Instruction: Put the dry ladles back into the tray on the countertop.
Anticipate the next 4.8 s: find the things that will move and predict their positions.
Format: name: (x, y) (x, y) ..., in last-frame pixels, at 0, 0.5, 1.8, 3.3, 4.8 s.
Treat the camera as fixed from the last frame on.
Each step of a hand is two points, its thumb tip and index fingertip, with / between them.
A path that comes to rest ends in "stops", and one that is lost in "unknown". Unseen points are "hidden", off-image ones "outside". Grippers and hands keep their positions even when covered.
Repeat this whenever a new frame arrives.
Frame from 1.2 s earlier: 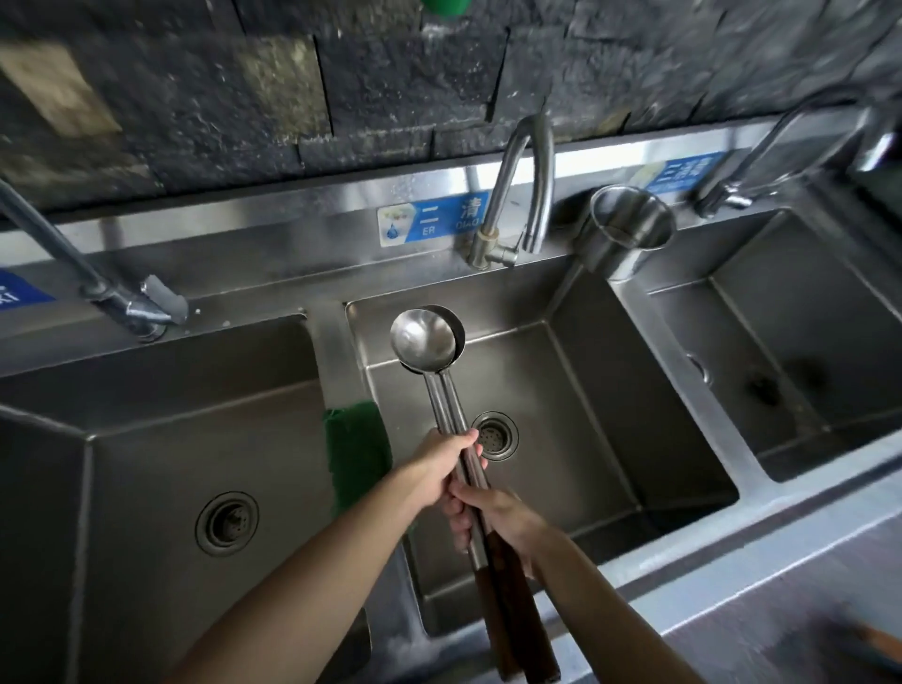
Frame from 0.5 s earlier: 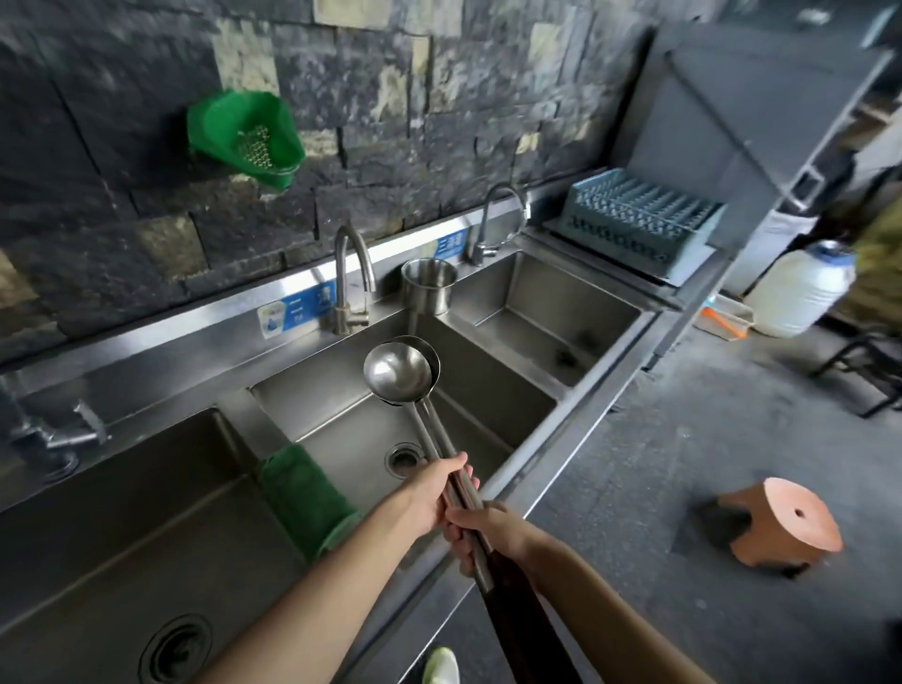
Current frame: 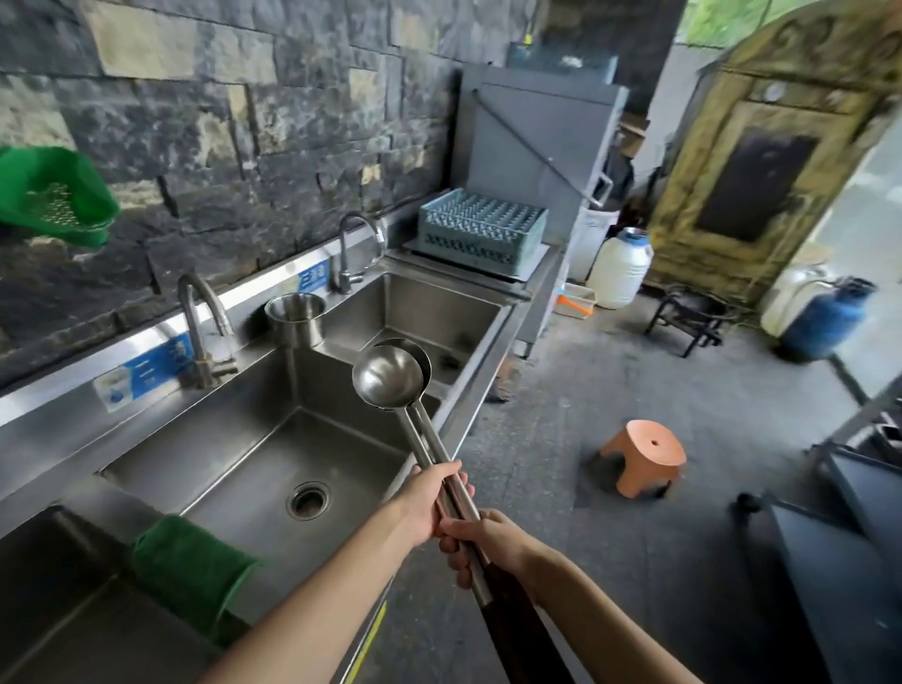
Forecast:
bunch of steel ladles with wooden handles: (451, 489) (620, 539) outside hidden hidden
left hand: (464, 466)/(455, 469) (635, 520)/(624, 522) outside unknown
right hand: (439, 531)/(443, 540) (603, 587)/(611, 602) outside unknown

